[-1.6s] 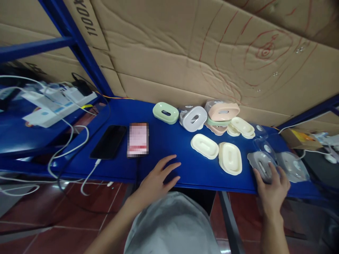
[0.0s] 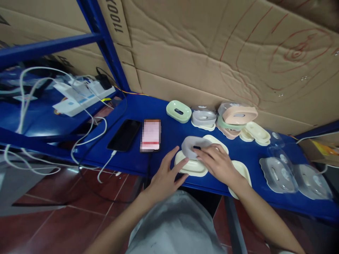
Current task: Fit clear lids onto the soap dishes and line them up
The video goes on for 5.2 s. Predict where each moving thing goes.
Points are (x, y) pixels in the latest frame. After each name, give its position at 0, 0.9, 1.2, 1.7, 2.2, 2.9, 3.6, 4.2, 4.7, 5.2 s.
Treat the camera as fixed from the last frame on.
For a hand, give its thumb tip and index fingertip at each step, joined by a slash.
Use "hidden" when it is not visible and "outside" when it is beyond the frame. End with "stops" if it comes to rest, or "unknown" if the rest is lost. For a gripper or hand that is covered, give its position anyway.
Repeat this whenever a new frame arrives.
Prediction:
grey slotted soap tray: (196, 148) (192, 160) (190, 160) (191, 161) (191, 160) (192, 163) (258, 161) (255, 163) stops
clear lid with sticker: (203, 114) (203, 114) (203, 114) (200, 115) (199, 117) (192, 159) (262, 159) (258, 161) stops
cream soap dish base: (217, 144) (217, 144) (217, 144) (217, 144) (217, 144) (217, 144) (217, 144) (194, 151) (186, 153) (184, 154)
cream soap dish base: (241, 178) (241, 178) (241, 178) (241, 178) (241, 178) (241, 178) (241, 178) (229, 171) (215, 161) (216, 153)
left hand: (184, 173)/(188, 159) (186, 173)/(188, 167) (185, 172)/(189, 168) (184, 173)/(190, 169) (184, 173)/(189, 169) (182, 172)/(187, 155) (212, 182)/(221, 166) (211, 183)/(213, 172) (183, 165)/(187, 157) (182, 166)/(184, 162)
right hand: (201, 159)/(194, 152) (227, 162)/(224, 150) (201, 176)/(191, 169) (202, 116)/(202, 105) (201, 121)/(202, 111) (197, 174)/(194, 159) (249, 171)/(270, 161) (248, 169)/(261, 160) (216, 181)/(207, 172) (209, 128)/(206, 125)

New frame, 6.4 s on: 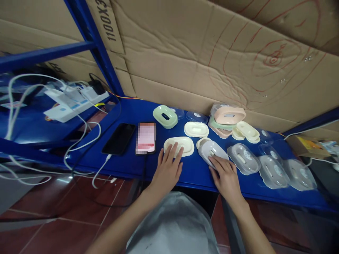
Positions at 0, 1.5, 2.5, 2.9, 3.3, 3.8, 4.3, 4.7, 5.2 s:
cream soap dish base: (179, 146) (176, 145) (176, 145) (176, 145) (176, 145) (182, 153) (185, 158) (186, 167) hidden
grey slotted soap tray: (213, 152) (201, 167) (200, 165) (207, 161) (208, 159) (219, 151) stops
clear lid with sticker: (197, 117) (192, 115) (200, 161) (208, 158) (209, 155) (220, 148) stops
green slotted soap tray: (165, 116) (165, 116) (165, 116) (165, 116) (165, 116) (165, 116) (180, 136) (186, 156) (185, 156)
left hand: (180, 162)/(185, 149) (191, 178)/(193, 173) (187, 172)/(190, 161) (189, 170)/(193, 155) (189, 172)/(195, 159) (181, 167)/(186, 163) (181, 167)/(185, 156) (183, 167)/(186, 161) (178, 125)/(180, 113)
right hand: (212, 168)/(208, 158) (189, 118)/(191, 112) (203, 179)/(199, 168) (210, 175)/(210, 162) (211, 173)/(211, 159) (181, 135)/(176, 125) (191, 146)/(188, 141) (195, 172)/(189, 161) (196, 170)/(190, 161)

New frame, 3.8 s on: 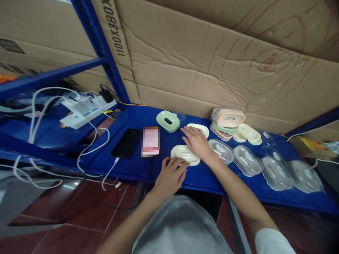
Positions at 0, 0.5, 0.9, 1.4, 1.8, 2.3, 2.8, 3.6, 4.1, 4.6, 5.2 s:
cream soap dish base: (185, 155) (189, 160) (190, 168) hidden hidden hidden hidden hidden hidden hidden hidden
grey slotted soap tray: (221, 152) (221, 152) (221, 152) (221, 152) (221, 152) (221, 152) (221, 152) (218, 150) (211, 142) stops
clear lid with sticker: (221, 149) (221, 149) (221, 149) (221, 149) (221, 149) (221, 149) (221, 149) (219, 147) (212, 139) stops
green slotted soap tray: (168, 121) (183, 138) (190, 158) (189, 159) (191, 158) (190, 158) (189, 158) (173, 118) stops
clear lid with sticker: (180, 117) (180, 117) (180, 117) (180, 119) (187, 135) (192, 155) (190, 155) (173, 115) stops
cream soap dish base: (200, 130) (200, 130) (200, 130) (200, 130) (200, 130) (200, 130) (200, 130) (191, 138) (190, 157) (195, 169) (196, 173)
pink slotted soap tray: (230, 118) (230, 118) (230, 118) (230, 118) (230, 118) (230, 118) (230, 118) (230, 118) (229, 118) (212, 157) (199, 162)
left hand: (185, 169)/(190, 165) (184, 169)/(188, 158) (186, 169)/(189, 163) (181, 128)/(182, 117) (184, 144)/(185, 132) (187, 167)/(188, 156) (186, 169)/(187, 158) (190, 152)/(194, 146) (183, 165)/(185, 162) (187, 173)/(190, 162) (185, 171)/(191, 161)
right hand: (184, 138)/(179, 129) (194, 148)/(191, 143) (198, 174)/(193, 163) (200, 172)/(194, 163) (200, 171)/(204, 152) (201, 170)/(201, 154) (202, 170)/(201, 154) (214, 162)/(215, 149) (236, 119)/(239, 109) (227, 152)/(225, 147) (213, 160)/(210, 152)

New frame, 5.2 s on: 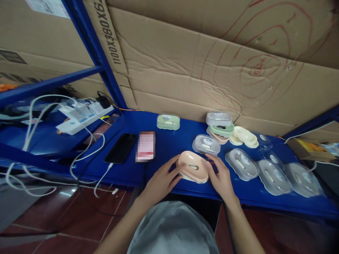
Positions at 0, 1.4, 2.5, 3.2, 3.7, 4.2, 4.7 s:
grey slotted soap tray: (207, 146) (207, 146) (207, 146) (207, 146) (207, 146) (198, 148) (187, 152)
clear lid with sticker: (207, 143) (207, 143) (207, 143) (207, 143) (207, 143) (199, 144) (186, 149)
pink slotted soap tray: (193, 167) (194, 165) (193, 167) (191, 165) (191, 165) (175, 135) (172, 133)
clear lid with sticker: hidden hidden (205, 164) (191, 161) (191, 161) (175, 131) (172, 129)
cream soap dish base: (246, 135) (241, 135) (246, 148) stops
left hand: (179, 176)/(185, 166) (185, 177)/(188, 170) (187, 177)/(191, 159) (184, 174)/(188, 161) (183, 173)/(186, 160) (176, 141)/(179, 131) (182, 160)/(187, 150)
right hand: (207, 164)/(204, 156) (242, 138)/(243, 133) (220, 158)/(215, 158) (198, 175)/(196, 160) (197, 177)/(197, 160) (205, 158)/(205, 145) (219, 134)/(218, 128)

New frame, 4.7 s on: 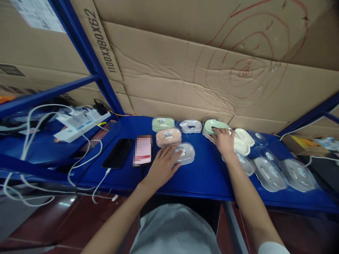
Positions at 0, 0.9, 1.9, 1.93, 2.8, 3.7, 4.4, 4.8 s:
grey slotted soap tray: (183, 154) (173, 150) stops
clear lid with sticker: (182, 150) (173, 147) stops
green slotted soap tray: (216, 128) (201, 147) (201, 147) (201, 147) (201, 147) (196, 147) (186, 170) (183, 170)
cream soap dish base: hidden hidden hidden hidden (205, 138) (185, 173) (173, 172) (183, 183)
grey slotted soap tray: hidden (216, 127) (218, 128) (218, 128) (214, 134) stops
left hand: (178, 162)/(183, 151) (185, 176)/(189, 170) (186, 176)/(189, 172) (186, 176)/(189, 172) (185, 176)/(188, 172) (181, 186)/(183, 182) (175, 183)/(180, 167) (176, 184)/(181, 174)
right hand: (214, 134)/(213, 128) (215, 139)/(211, 134) (209, 135)/(210, 135) (210, 134)/(211, 134) (212, 145)/(211, 143) (203, 159)/(200, 151) (197, 188)/(190, 177) (190, 185)/(184, 176)

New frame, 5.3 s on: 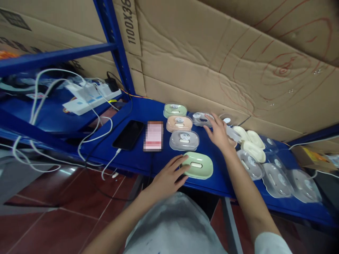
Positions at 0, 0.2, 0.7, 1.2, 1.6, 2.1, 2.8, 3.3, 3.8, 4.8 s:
green slotted soap tray: (197, 165) (197, 165) (198, 166) (194, 166) (197, 163) (176, 107) stops
clear lid with sticker: (202, 118) (201, 117) (201, 159) (193, 161) (195, 158) (176, 102) stops
pink slotted soap tray: (231, 142) (231, 142) (231, 142) (231, 142) (231, 142) (231, 142) (227, 138) (216, 161) (208, 166) (209, 162)
cream soap dish base: (253, 152) (253, 152) (253, 152) (253, 152) (253, 152) (253, 152) (253, 152) (253, 152) (251, 149) (204, 174)
left hand: (186, 176)/(191, 169) (186, 176)/(191, 169) (188, 176)/(190, 157) (187, 176)/(188, 155) (188, 173)/(187, 153) (173, 112)/(168, 99) (189, 160)/(196, 149) (189, 169)/(197, 156) (194, 183)/(196, 169) (193, 173)/(198, 166)
right hand: (205, 126)/(205, 117) (198, 121)/(200, 113) (210, 174)/(212, 159) (202, 178)/(202, 164) (206, 177)/(218, 160) (203, 177)/(203, 163) (218, 148)/(221, 137) (219, 161)/(211, 155) (255, 156)/(255, 156) (210, 181)/(213, 165)

